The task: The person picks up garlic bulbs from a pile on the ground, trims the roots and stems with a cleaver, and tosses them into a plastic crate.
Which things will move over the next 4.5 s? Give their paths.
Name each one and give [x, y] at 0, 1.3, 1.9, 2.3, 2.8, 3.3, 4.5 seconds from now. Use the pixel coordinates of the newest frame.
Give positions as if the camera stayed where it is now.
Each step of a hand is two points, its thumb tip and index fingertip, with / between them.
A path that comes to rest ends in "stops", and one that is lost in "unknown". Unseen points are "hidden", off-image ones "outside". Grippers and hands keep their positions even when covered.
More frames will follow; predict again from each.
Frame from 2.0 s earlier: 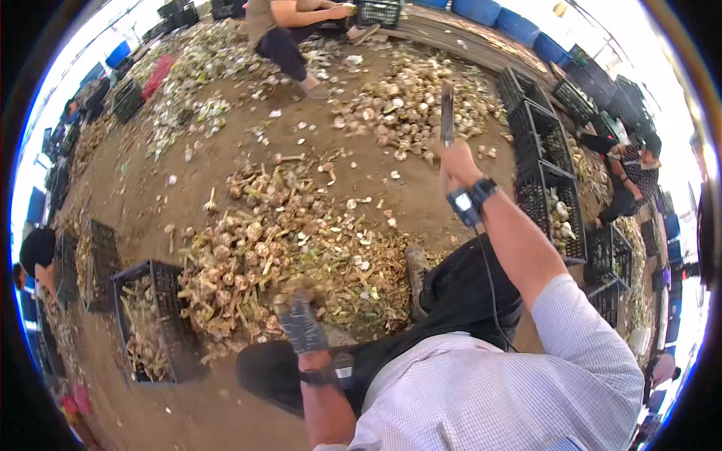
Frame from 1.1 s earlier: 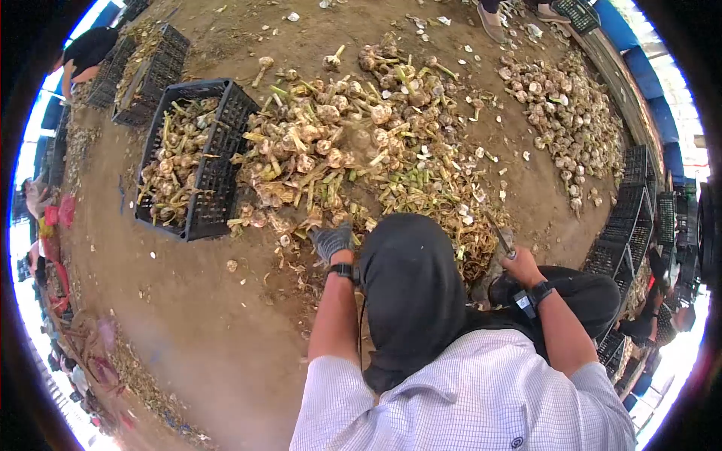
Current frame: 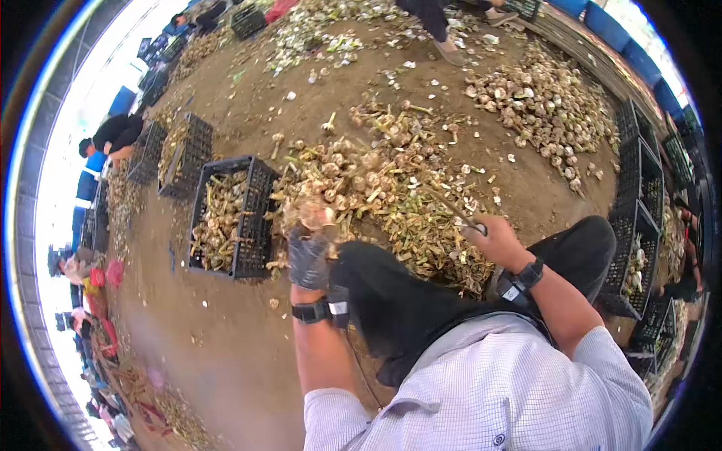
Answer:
steel cleaver: [451, 210] [481, 203] [454, 242] [455, 242] [472, 216] [486, 194] [477, 237]
garlic bulb with stem: [315, 214] [456, 234] [452, 257] [449, 267] [442, 260] [477, 237] hidden
left hand: [329, 226]/[325, 213] [467, 252]/[461, 235] [459, 260]/[463, 249] [445, 260]/[456, 252] [452, 244]/[457, 247] [458, 258]/[440, 241] [298, 255]/[303, 252]
right hand: [466, 234]/[474, 235] [477, 231]/[475, 237] [470, 257]/[478, 242] [482, 257]/[488, 249] [498, 246]/[506, 243] [486, 223]/[489, 219] [485, 250]/[495, 253]

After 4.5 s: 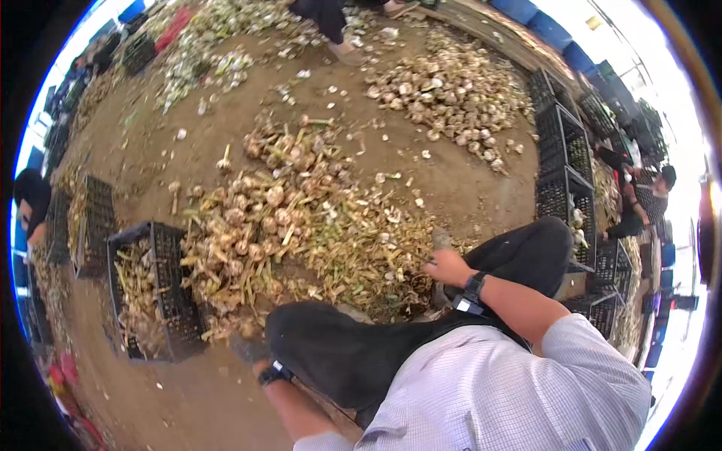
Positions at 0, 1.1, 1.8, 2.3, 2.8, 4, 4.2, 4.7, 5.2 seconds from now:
steel cleaver: [413, 256] [410, 262] [434, 219] [408, 280] [408, 290] [510, 103] [452, 185] [425, 276] [434, 268]
garlic bulb with stem: hidden [378, 320] [409, 263] [397, 265] [391, 273] hidden hidden hidden hidden
handful of dry garlic stalks: hidden hidden hidden hidden hidden [367, 262] [298, 280] hidden hidden
left hand: [230, 327]/[233, 320] [388, 322]/[390, 290] [416, 294]/[410, 271] [416, 288]/[404, 269] [406, 295]/[398, 276] [380, 272]/[366, 260] [318, 291]/[306, 275] [245, 324]/[235, 330] [269, 311]/[264, 304]
right hand: [425, 268]/[436, 266] [438, 272]/[445, 266] [424, 264]/[426, 259] [437, 292]/[438, 275] [437, 292]/[441, 276] [497, 136]/[501, 144] [447, 215]/[448, 216] [429, 283]/[431, 272] [433, 286]/[439, 276]

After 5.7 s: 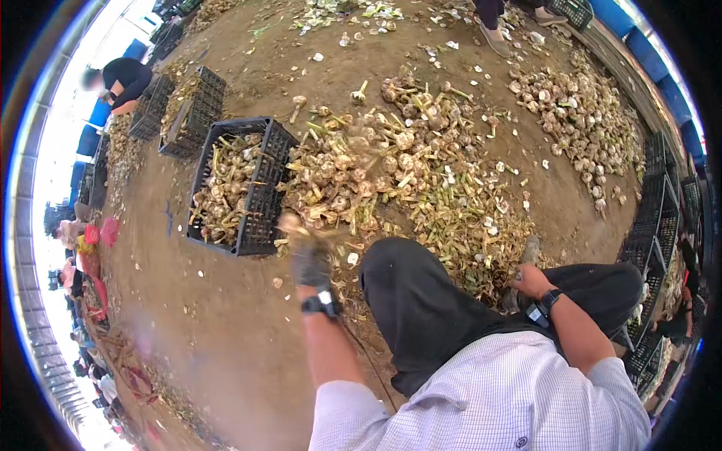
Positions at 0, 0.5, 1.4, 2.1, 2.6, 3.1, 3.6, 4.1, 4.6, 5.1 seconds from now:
left hand: [304, 235]/[305, 228] [356, 231]/[342, 226] [339, 247]/[342, 254] [352, 233]/[346, 242] [353, 209]/[358, 214] [348, 202]/[356, 200] [329, 202]/[347, 196] [325, 206]/[345, 199] [336, 213]/[346, 207] [362, 252]/[357, 245]
right hand: [509, 283]/[517, 274] [517, 292]/[524, 283] [512, 290]/[519, 283] [516, 290]/[522, 285] [516, 292]/[520, 288] [515, 293]/[520, 286] [517, 293]/[523, 290] [517, 293]/[522, 288] [516, 294]/[523, 289] [511, 293]/[517, 287]

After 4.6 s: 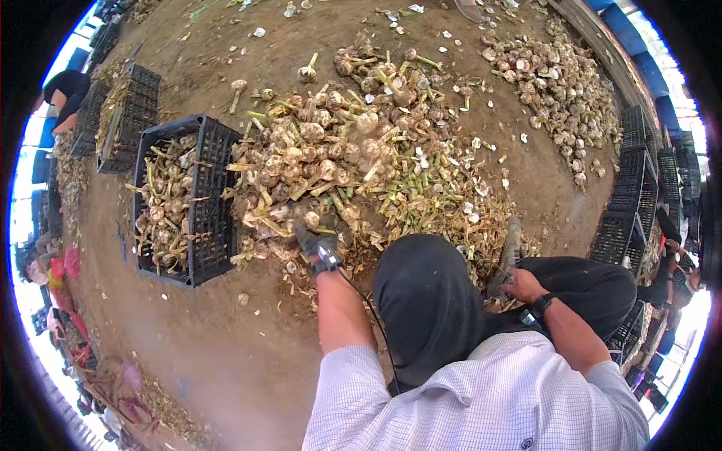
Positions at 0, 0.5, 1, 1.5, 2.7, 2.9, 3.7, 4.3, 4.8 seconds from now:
steel cleaver: [510, 250] [509, 252] [509, 255] [509, 253] [507, 255] [508, 252] [482, 269] [494, 299] [483, 291]
bunch of stemmed garlic: hidden [316, 267] [198, 266] hidden hidden hidden hidden hidden hidden
garlic bulb with stem: hidden hidden hidden hidden hidden hidden [250, 291] [448, 256] [472, 264]
left hand: [294, 219]/[304, 207] [331, 260]/[323, 252] [192, 255]/[200, 248] [241, 273]/[238, 271] [265, 271]/[250, 267] [260, 260]/[250, 254] [259, 294]/[257, 287] [467, 279]/[467, 261] [479, 292]/[477, 268]
right hand: [504, 287]/[510, 280] [500, 288]/[504, 279] [498, 286]/[501, 276] [499, 285]/[503, 271] [500, 286]/[504, 276] [500, 287]/[502, 277] [482, 279]/[492, 270] [522, 309]/[529, 294] [510, 296]/[517, 282]

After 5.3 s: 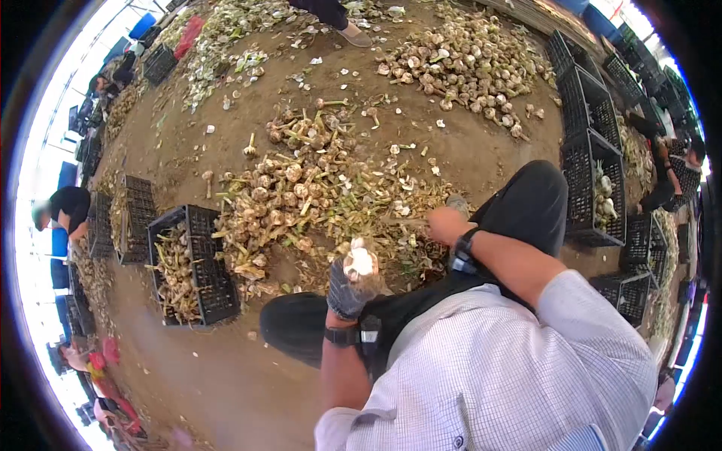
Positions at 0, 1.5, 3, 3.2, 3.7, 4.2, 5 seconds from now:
steel cleaver: [402, 222] [402, 198] [382, 185] [366, 175] [406, 227] [389, 249] [405, 207]
garlic bulb with stem: [360, 262] [383, 258] hidden hidden hidden hidden hidden
garlic bulb with stem: hidden hidden [229, 239] [348, 215] [378, 241] [386, 240] [368, 244]
left hand: [351, 262]/[358, 251] [385, 253]/[383, 238] [237, 275]/[234, 266] [323, 262]/[312, 242] [392, 255]/[389, 242] [408, 264]/[404, 250] [390, 251]/[377, 237]
right hand: [430, 231]/[436, 229] [413, 227]/[425, 226] [388, 217]/[393, 216] [373, 204]/[368, 208] [405, 239]/[410, 229] [417, 256]/[420, 242] [418, 228]/[424, 222]

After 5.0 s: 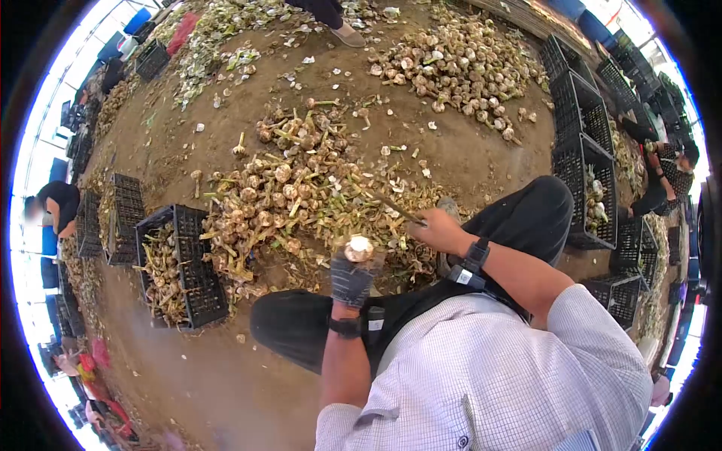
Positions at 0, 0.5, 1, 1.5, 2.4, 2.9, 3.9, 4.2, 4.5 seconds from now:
steel cleaver: [397, 210] [371, 239] [381, 231] [408, 161] [437, 205] [402, 159] [382, 251] [422, 219] [382, 253]
garlic bulb with stem: [359, 248] [363, 255] [367, 262] [400, 214] hidden hidden hidden hidden hidden
garlic bulb with stem: hidden hidden hidden hidden hidden [385, 217] [375, 237] [366, 241] [377, 236]
left hand: [381, 254]/[368, 241] [393, 261]/[391, 248] [379, 260]/[377, 248] [382, 255]/[347, 248] [263, 254]/[252, 243] [364, 263]/[357, 242] [389, 260]/[385, 248] [382, 253]/[372, 240] [396, 258]/[387, 240]
right hand: [410, 231]/[416, 226] [383, 246]/[384, 225] [408, 244]/[411, 232] [405, 195]/[411, 197] [428, 215]/[435, 208] [398, 200]/[390, 205] [409, 254]/[412, 239] [424, 223]/[430, 222] [410, 258]/[414, 244]

